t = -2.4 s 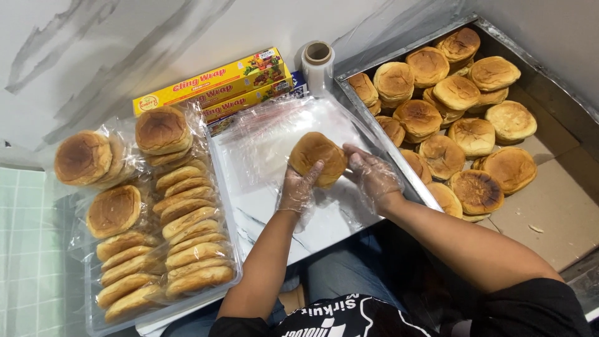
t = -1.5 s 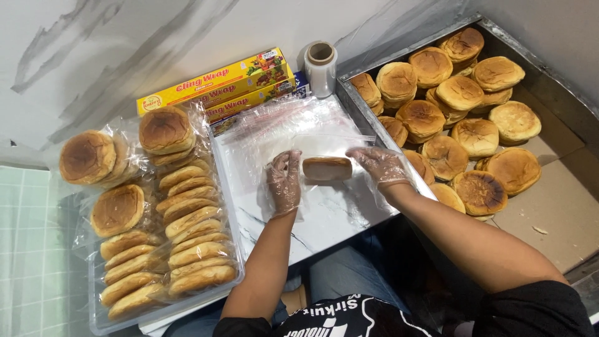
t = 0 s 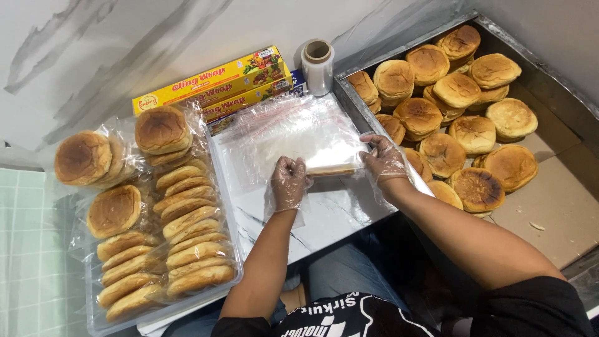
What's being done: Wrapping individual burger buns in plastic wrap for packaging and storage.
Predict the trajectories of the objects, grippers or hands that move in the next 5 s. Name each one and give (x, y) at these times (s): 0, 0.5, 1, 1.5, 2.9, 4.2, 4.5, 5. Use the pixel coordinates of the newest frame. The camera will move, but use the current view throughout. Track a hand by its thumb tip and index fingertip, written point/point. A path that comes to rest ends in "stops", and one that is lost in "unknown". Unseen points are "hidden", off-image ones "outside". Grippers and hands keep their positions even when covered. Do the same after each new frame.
burger bun in clear plastic bag: (329, 169) (320, 175) (337, 155) (333, 168) (317, 155) (301, 153) (292, 155) (121, 229)
left hand: (301, 159)/(298, 170) (303, 168)/(296, 173) (316, 162)/(282, 140) (331, 167)/(332, 166) (319, 163)/(310, 150) (303, 152)/(294, 147) (283, 150)/(283, 147) (124, 254)/(119, 246)
right hand: (358, 154)/(358, 139) (336, 180)/(327, 164) (338, 168)/(343, 155) (334, 166)/(342, 153) (335, 189)/(345, 145) (339, 188)/(347, 146) (342, 179)/(348, 147) (339, 179)/(344, 149)

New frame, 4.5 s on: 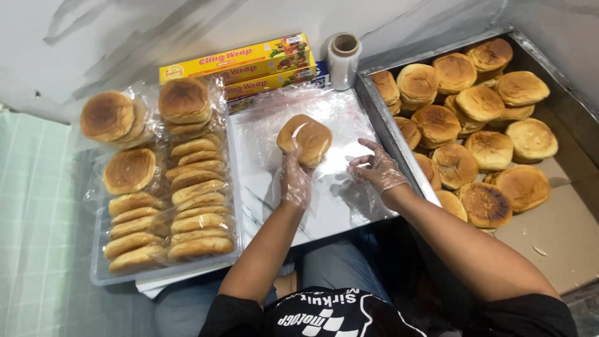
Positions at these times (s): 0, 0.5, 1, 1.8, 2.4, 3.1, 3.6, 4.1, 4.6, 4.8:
burger bun in clear plastic bag: (304, 140) (134, 183) (117, 168) (127, 164) stops
clear plastic bag: hidden hidden hidden hidden hidden (324, 138) (330, 141) (339, 151) (338, 164) (336, 166)
left hand: (297, 133)/(297, 132) (134, 207)/(130, 200) (115, 168)/(117, 171) (137, 243)/(123, 211) (340, 158)/(326, 135) (330, 154)/(323, 141) (317, 145)/(323, 141) (347, 164)/(349, 164) (315, 137)/(316, 125) (321, 140)/(319, 132)
right hand: (350, 171)/(361, 142) (347, 171)/(356, 143) (348, 173)/(349, 147) (350, 169)/(346, 150) (364, 151)/(367, 137) (359, 154)/(362, 141) (355, 156)/(358, 144) (378, 128)/(369, 130) (365, 160)/(363, 135) (362, 166)/(362, 137)

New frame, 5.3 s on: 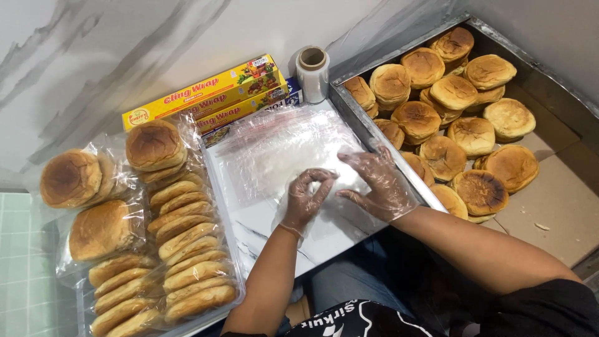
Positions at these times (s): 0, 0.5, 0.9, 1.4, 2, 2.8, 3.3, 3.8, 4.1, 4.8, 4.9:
clear plastic bag: (337, 195) (333, 196) (342, 170) (346, 173) (334, 177) (336, 186) (346, 200) (347, 193) (327, 178) (325, 174) (323, 174)
left hand: (339, 180)/(333, 178) (329, 171)/(326, 170) (317, 164)/(292, 149) (357, 206)/(347, 162) (352, 191)/(336, 152) (344, 187)/(351, 173) (355, 218)/(374, 201) (355, 195)/(361, 180) (306, 177)/(302, 156) (306, 175)/(299, 153) (304, 174)/(294, 156)
right hand: (336, 192)/(338, 161) (345, 181)/(340, 157) (352, 163)/(354, 136) (362, 158)/(366, 150) (354, 166)/(344, 154) (333, 205)/(327, 184) (335, 220)/(320, 187) (354, 222)/(344, 180) (336, 204)/(332, 193) (509, 166)/(544, 137) (505, 168)/(545, 140)

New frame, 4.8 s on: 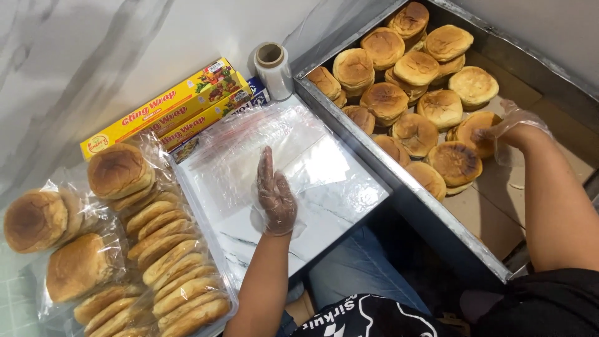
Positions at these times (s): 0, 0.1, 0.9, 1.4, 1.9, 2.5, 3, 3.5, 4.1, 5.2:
golden burger bun: (478, 134) (480, 134) (365, 196) (338, 166) (335, 154) (323, 158) (327, 153) (325, 159) (311, 163) (291, 160)
clear plastic bag: (298, 171) (295, 171) (298, 168) (311, 177) (316, 168) (324, 165) (330, 158) (328, 162) (321, 165) (307, 155)
left hand: (278, 175)/(267, 155) (277, 174)/(262, 159) (284, 174)/(273, 151) (316, 185)/(317, 159) (317, 176)/(316, 156) (349, 193)/(355, 174) (278, 165)/(233, 157) (283, 159)/(283, 147) (309, 165)/(303, 151) (293, 163)/(281, 149)
right hand: (477, 133)/(506, 100) (473, 136)/(507, 102) (400, 156)/(390, 156) (350, 170)/(345, 158) (348, 155)/(340, 148) (337, 185)/(331, 171) (338, 162)/(339, 149) (338, 165)/(341, 146) (336, 167)/(338, 150) (351, 150)/(358, 154)

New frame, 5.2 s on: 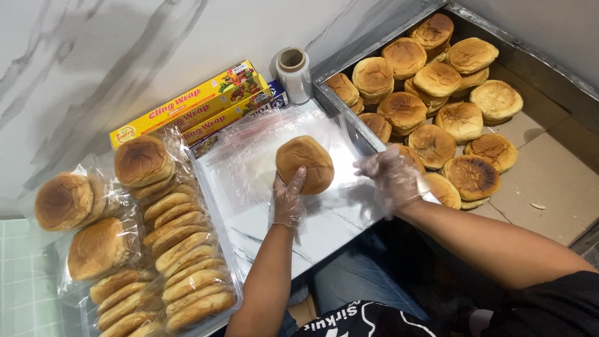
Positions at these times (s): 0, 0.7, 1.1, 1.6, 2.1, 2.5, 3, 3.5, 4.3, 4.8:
golden burger bun: (304, 165) (320, 179) (320, 179) (301, 163) (336, 172) (342, 185) (345, 180) (334, 161) (336, 184) (332, 185)
clear plastic bag: (320, 161) (333, 179) (335, 177) (305, 154) (336, 167) (341, 182) (342, 173) (333, 167) (335, 184) (330, 185)
left hand: (307, 168)/(295, 153) (319, 173)/(313, 160) (318, 170)/(312, 159) (298, 162)/(286, 152) (314, 171)/(304, 157) (323, 178)/(319, 168) (310, 167)/(313, 166) (320, 183)/(317, 171) (314, 173)/(313, 185) (306, 175)/(303, 187)
right hand: (365, 159)/(372, 163) (349, 180)/(347, 157) (357, 185)/(368, 173) (347, 194)/(348, 158) (343, 191)/(344, 172) (346, 176)/(343, 170) (366, 163)/(363, 160) (361, 172)/(358, 167) (362, 186)/(355, 169) (338, 211)/(330, 192)

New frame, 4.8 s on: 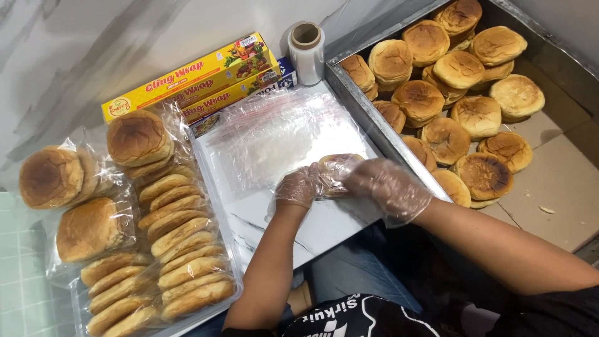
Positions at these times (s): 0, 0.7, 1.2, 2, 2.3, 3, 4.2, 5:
golden burger bun: (341, 175) (345, 154) (338, 177) (349, 191) (349, 191) (350, 191) (337, 175) (354, 199)
clear plastic bag: (339, 175) (345, 156) (340, 180) (352, 189) (352, 188) (353, 189) (339, 178) (356, 197)
left hand: (314, 163)/(309, 174) (293, 151)/(283, 140) (354, 173)/(342, 155) (352, 195)/(342, 175) (355, 196)/(345, 173) (354, 196)/(344, 173) (345, 179)/(328, 152) (363, 205)/(355, 174)
right hand: (346, 202)/(339, 182) (359, 172)/(353, 143) (366, 193)/(357, 175) (363, 158)/(364, 157) (387, 131)/(373, 139) (373, 149)/(375, 154) (349, 199)/(343, 165) (362, 175)/(369, 136)

